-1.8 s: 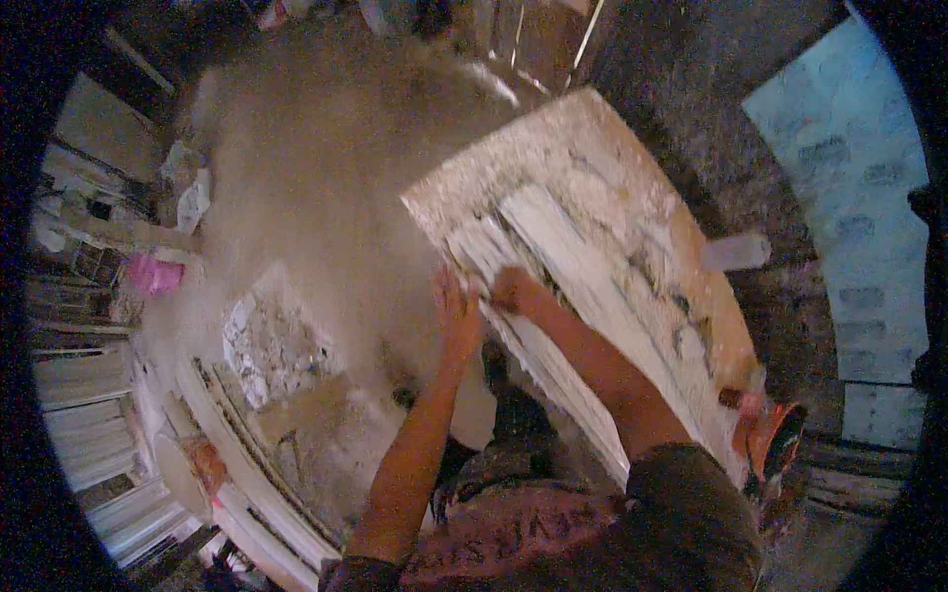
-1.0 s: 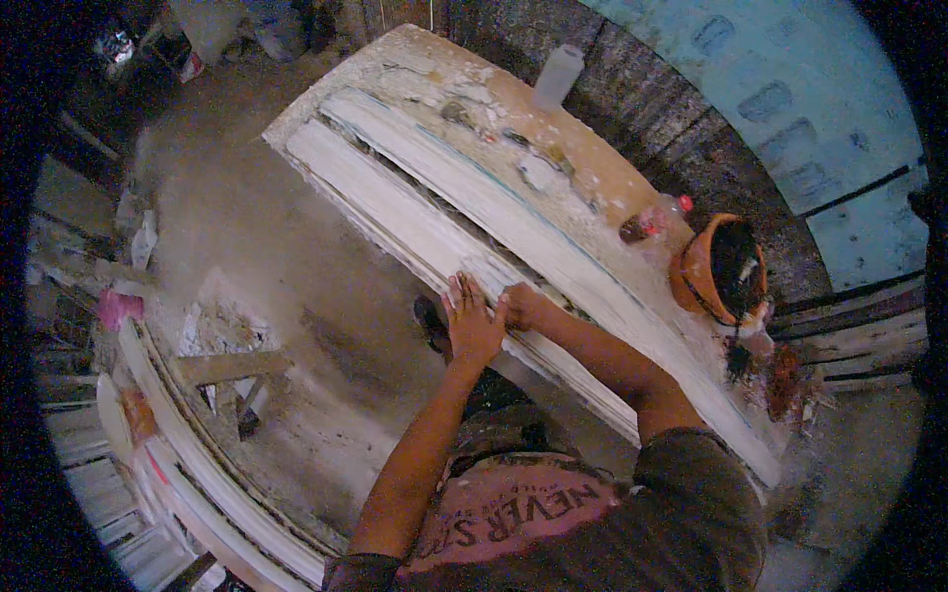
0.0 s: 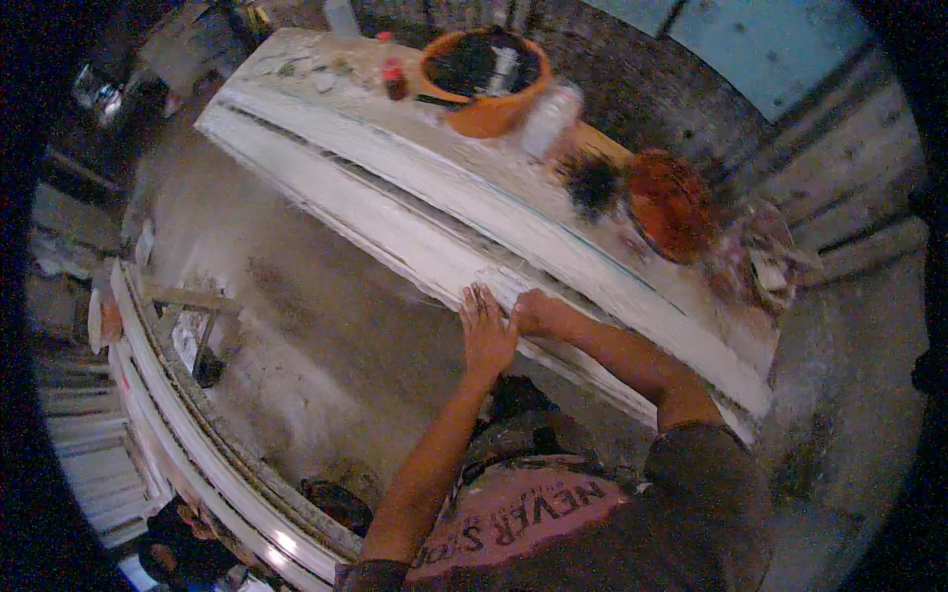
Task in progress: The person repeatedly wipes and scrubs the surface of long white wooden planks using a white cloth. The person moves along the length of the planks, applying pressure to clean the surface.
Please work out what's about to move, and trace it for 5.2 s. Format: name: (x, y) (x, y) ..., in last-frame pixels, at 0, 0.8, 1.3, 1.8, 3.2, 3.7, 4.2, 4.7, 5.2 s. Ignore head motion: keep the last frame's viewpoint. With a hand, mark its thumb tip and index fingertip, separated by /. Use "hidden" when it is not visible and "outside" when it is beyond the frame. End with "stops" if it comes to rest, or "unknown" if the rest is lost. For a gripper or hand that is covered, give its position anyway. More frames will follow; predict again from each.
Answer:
left hand: (517, 314)/(481, 289) (677, 429)/(665, 399) (687, 434)/(684, 406) (629, 414)/(628, 385) (244, 169)/(257, 170) (225, 119)/(232, 120) (253, 102)/(244, 100) (282, 120)/(276, 112) (367, 160)/(351, 145)
right hand: (507, 320)/(520, 317) (664, 419)/(668, 416) (692, 448)/(693, 444) (703, 429)/(704, 431) (440, 211)/(449, 217) (250, 112)/(248, 98) (247, 109)/(248, 101) (311, 142)/(316, 139) (383, 178)/(391, 176)

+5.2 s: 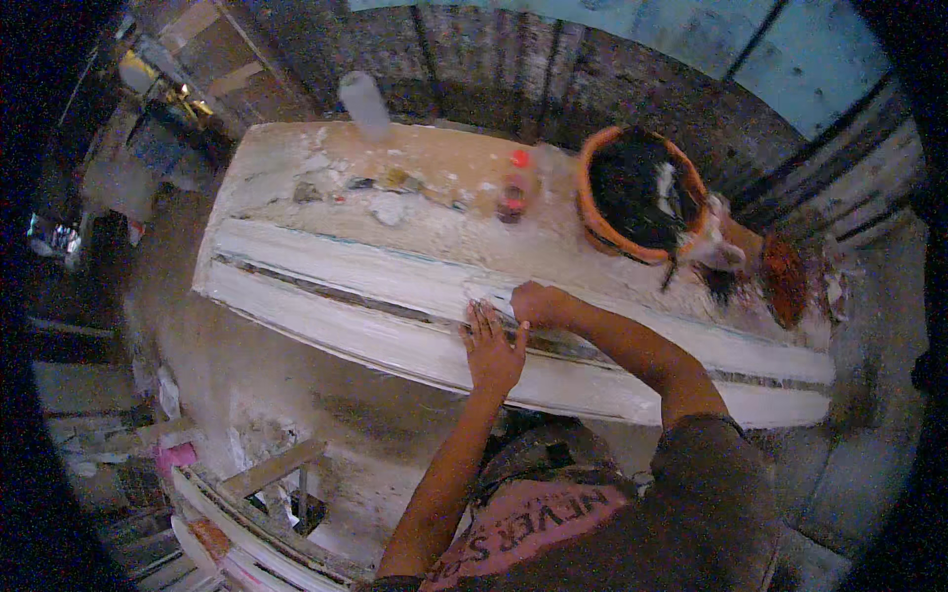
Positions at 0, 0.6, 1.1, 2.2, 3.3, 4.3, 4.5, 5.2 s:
left hand: (523, 325)/(480, 303) (692, 369)/(669, 345) (772, 378)/(757, 359) (763, 379)/(753, 361) (447, 383)/(442, 361) (209, 289)/(222, 285) (205, 290)/(216, 285) (255, 195)/(256, 186)
right hand: (522, 321)/(527, 315) (680, 350)/(679, 343) (755, 360)/(751, 354) (790, 352)/(789, 353) (684, 317)/(686, 321) (329, 263)/(335, 270) (331, 248)/(334, 254) (273, 227)/(282, 231)

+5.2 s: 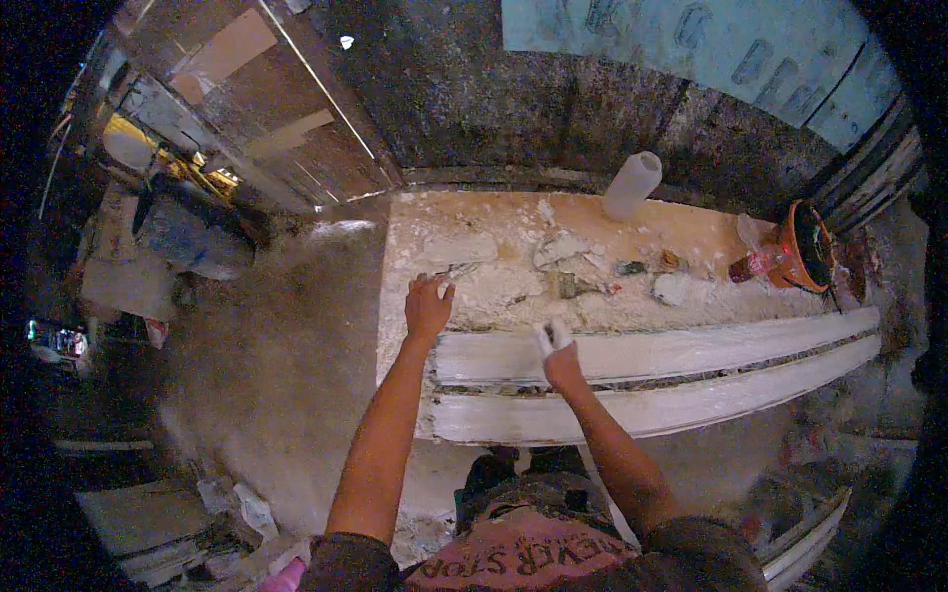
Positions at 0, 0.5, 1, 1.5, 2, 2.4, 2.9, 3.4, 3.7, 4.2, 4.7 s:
small bunch of thin wire loops: hidden (427, 268) (396, 284) (374, 390) (373, 385) (385, 392) (418, 395) (406, 381) (417, 375) (426, 360) (398, 385)
left hand: (449, 290)/(441, 277) (442, 281)/(437, 273) (398, 273)/(399, 274) (377, 398)/(372, 390) (368, 392)/(366, 383) (381, 395)/(381, 384) (422, 394)/(423, 383) (410, 379)/(409, 371) (424, 372)/(425, 365) (430, 358)/(432, 357) (396, 380)/(401, 378)
right hand: (534, 330)/(539, 331) (603, 332)/(602, 337) (513, 312)/(512, 306) (432, 299)/(434, 297) (454, 298)/(456, 295) (512, 351)/(517, 345) (455, 386)/(455, 380) (500, 348)/(499, 341) (503, 337)/(502, 332) (471, 359)/(477, 352) (420, 365)/(420, 352)

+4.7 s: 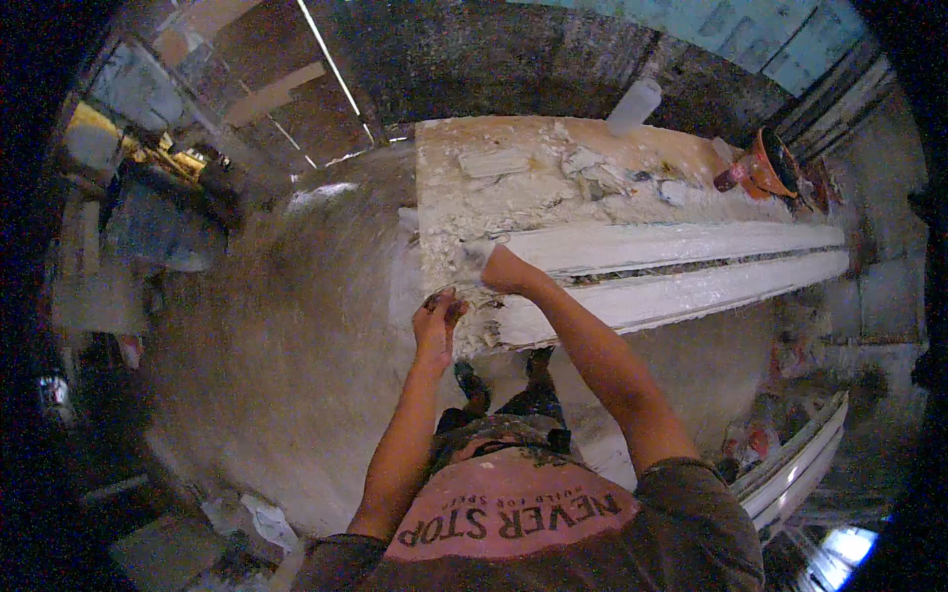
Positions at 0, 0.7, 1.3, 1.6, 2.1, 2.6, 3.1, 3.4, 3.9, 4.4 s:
small bunch of thin wire loops: (449, 300) (480, 333) (466, 324) (475, 317) (472, 327) (464, 328) (462, 332) hidden hidden hidden
left hand: (448, 294)/(450, 294) (486, 331)/(484, 339) (472, 321)/(473, 325) (482, 314)/(477, 316) (481, 324)/(473, 328) (473, 326)/(467, 329) (469, 330)/(464, 329) (471, 326)/(463, 304) (553, 333)/(563, 303) (698, 315)/(703, 291)
right hand: (469, 277)/(465, 265) (510, 338)/(513, 333) (507, 336)/(510, 330) (544, 294)/(545, 292) (599, 306)/(607, 298) (504, 338)/(516, 315) (524, 315)/(529, 317) (621, 304)/(623, 305) (645, 293)/(644, 294) (720, 291)/(719, 295)

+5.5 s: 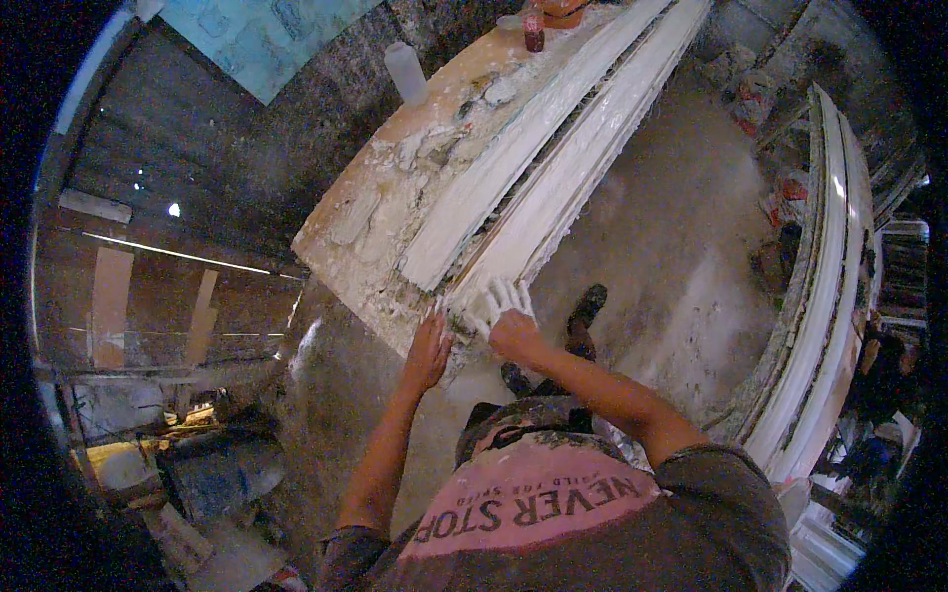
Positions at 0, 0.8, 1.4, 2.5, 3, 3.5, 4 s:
left hand: (452, 338)/(441, 312) (471, 325)/(470, 302) (524, 277)/(527, 252) (621, 144)/(615, 125) (629, 152)/(620, 135) (610, 157)/(607, 137) (538, 268)/(542, 243)
right hand: (476, 324)/(487, 291) (526, 257)/(534, 241) (538, 243)/(544, 248) (635, 123)/(637, 122) (621, 121)/(629, 118) (635, 94)/(642, 89) (574, 190)/(590, 168)

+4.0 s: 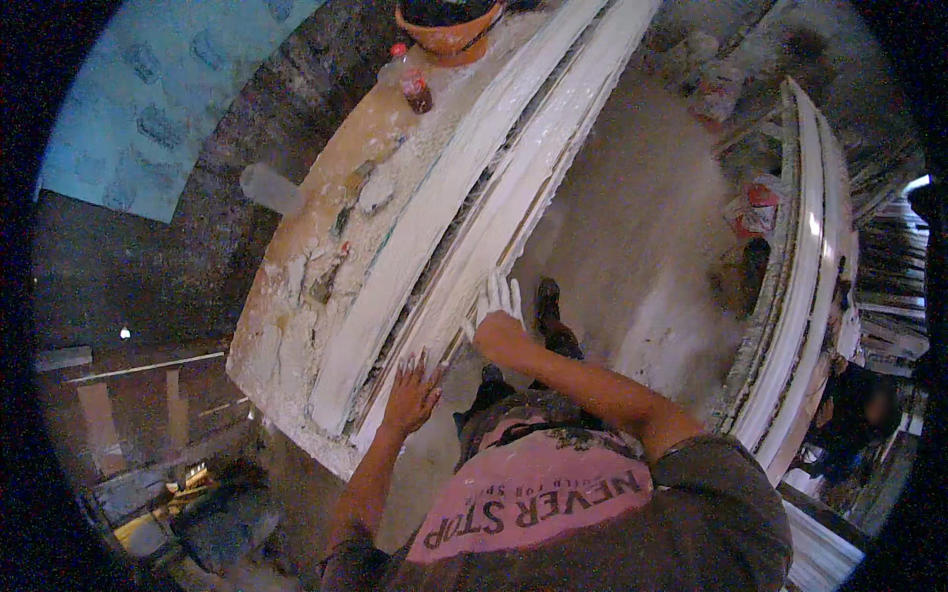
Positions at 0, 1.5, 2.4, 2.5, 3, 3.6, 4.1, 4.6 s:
left hand: (438, 391)/(441, 363) (598, 102)/(596, 87) (634, 50)/(626, 42) (639, 37)/(633, 29) (636, 36)/(627, 30) (651, 11)/(645, 3) (656, 2)/outside outside
right hand: (465, 315)/(485, 279) (598, 101)/(599, 101) (625, 62)/(624, 63) (629, 48)/(629, 48) (635, 43)/(635, 47) (651, 25)/(652, 26) (650, 19)/(651, 20) (654, 6)/(654, 6)

